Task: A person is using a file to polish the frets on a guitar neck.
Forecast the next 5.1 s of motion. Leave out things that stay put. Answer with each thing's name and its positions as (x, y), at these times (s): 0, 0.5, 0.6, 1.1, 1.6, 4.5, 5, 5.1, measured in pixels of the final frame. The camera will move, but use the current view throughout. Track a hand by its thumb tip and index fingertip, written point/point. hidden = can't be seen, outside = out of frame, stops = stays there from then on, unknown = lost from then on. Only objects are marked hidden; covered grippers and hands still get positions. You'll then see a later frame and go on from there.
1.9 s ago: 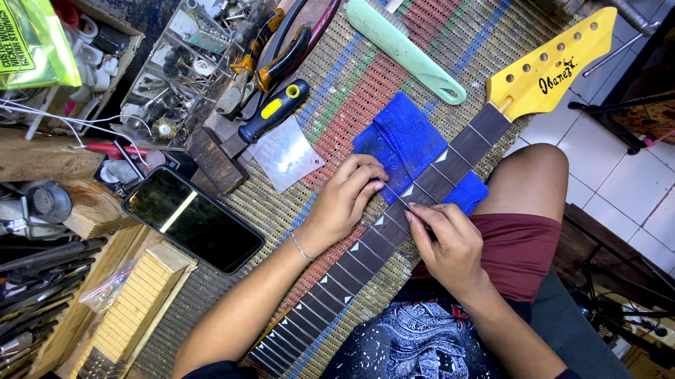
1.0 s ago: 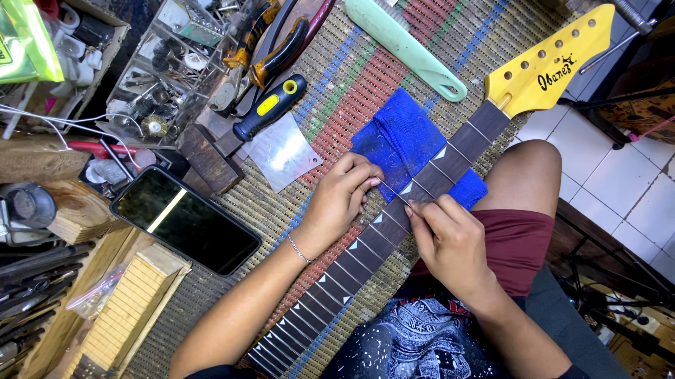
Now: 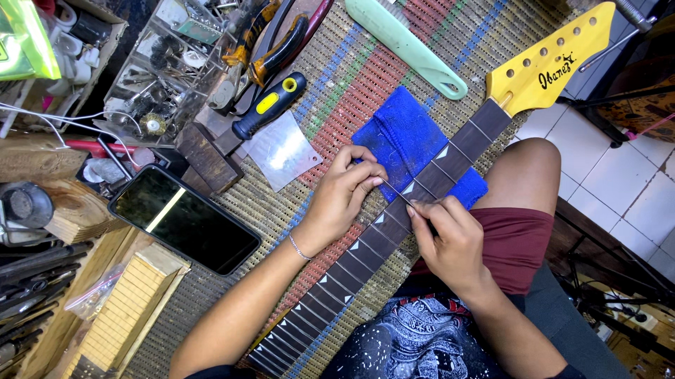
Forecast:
right hand: (412, 208)/(410, 209) (413, 210)/(411, 208) (414, 210)/(412, 207) (413, 210)/(412, 209) (415, 211)/(413, 209) (454, 315)/(436, 298) (448, 310)/(429, 281) (441, 304)/(425, 276)

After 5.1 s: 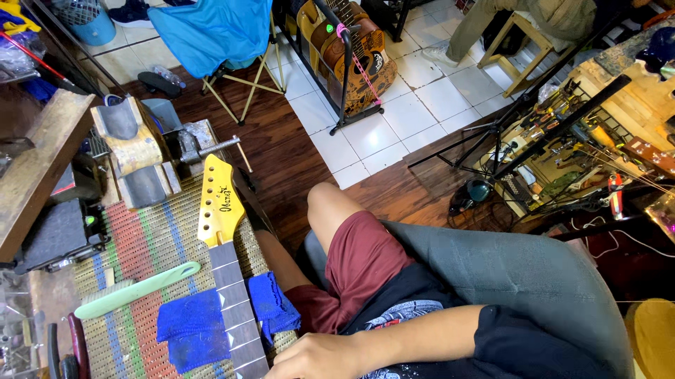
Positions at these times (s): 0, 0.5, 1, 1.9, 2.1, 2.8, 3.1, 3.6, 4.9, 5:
thin metal fret file: hidden (250, 360) (237, 368) (222, 366) (226, 364) (237, 363) (243, 364) (254, 360) (249, 362) (258, 359)
right hand: outside (281, 358)/(264, 350) (264, 362)/(251, 363) (249, 359)/(231, 356) (250, 354)/(234, 352) (272, 351)/(240, 356) (283, 344)/(246, 358) (297, 344)/(258, 354) (288, 348)/(251, 355) (296, 348)/(265, 350)

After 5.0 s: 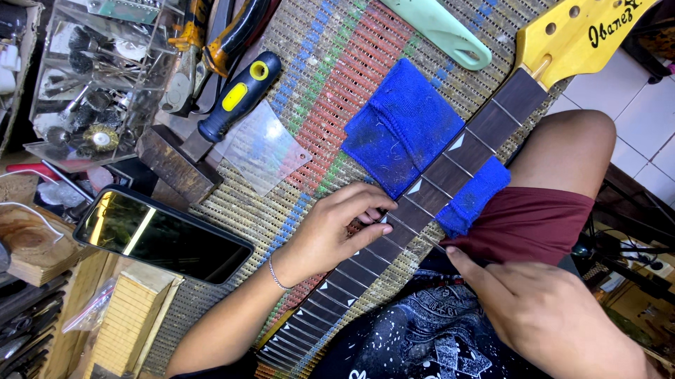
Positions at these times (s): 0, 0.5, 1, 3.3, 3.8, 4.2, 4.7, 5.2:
thin metal fret file: (424, 237) (403, 218) (454, 242) hidden hidden hidden (412, 211) (394, 217)
left hand: (389, 230)/(396, 208) (384, 212)/(393, 199) (412, 215)/(416, 213) (421, 45)/(425, 40) unknown
right hand: (477, 289)/(449, 251) (419, 245)/(418, 222) (508, 277)/(508, 264) (458, 229)/(470, 246) (441, 221)/(445, 230) (429, 215)/(431, 223) (432, 234)/(440, 226) (413, 231)/(417, 226)

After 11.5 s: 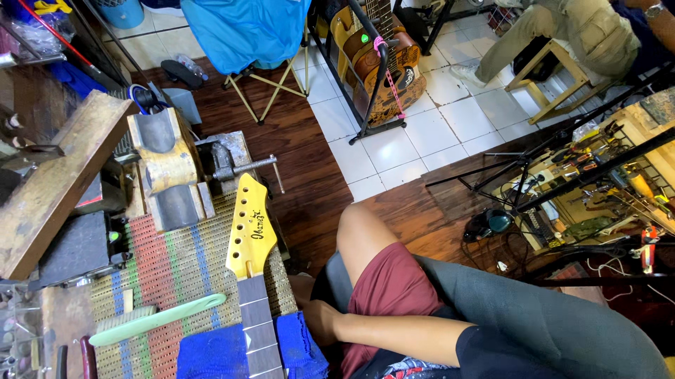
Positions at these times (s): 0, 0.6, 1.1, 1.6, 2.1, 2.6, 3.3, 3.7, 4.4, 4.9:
right hand: (289, 328)/(277, 314) (294, 319)/(288, 308) (304, 337)/(302, 338) outside outside outside outside stops

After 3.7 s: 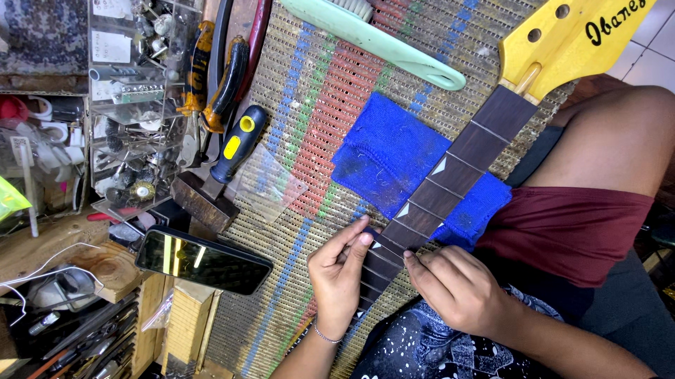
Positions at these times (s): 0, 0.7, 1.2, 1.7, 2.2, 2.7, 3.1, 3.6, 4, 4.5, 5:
left hand: (370, 238)/(365, 220) (368, 238)/(363, 220) (368, 235)/(363, 219) (364, 236)/(360, 218) (368, 236)/(365, 220) (369, 236)/(364, 221) (366, 238)/(361, 221) (374, 240)/(371, 226) (379, 239)/(375, 225) stops
right hand: (408, 265)/(406, 256) (407, 259)/(407, 253) (407, 260)/(405, 251) (406, 266)/(403, 261) (406, 264)/(407, 258) (408, 255)/(411, 259) (406, 258)/(406, 263) (409, 268)/(413, 265) (414, 266)/(418, 259) (418, 262)/(416, 260) (417, 267)/(419, 264)

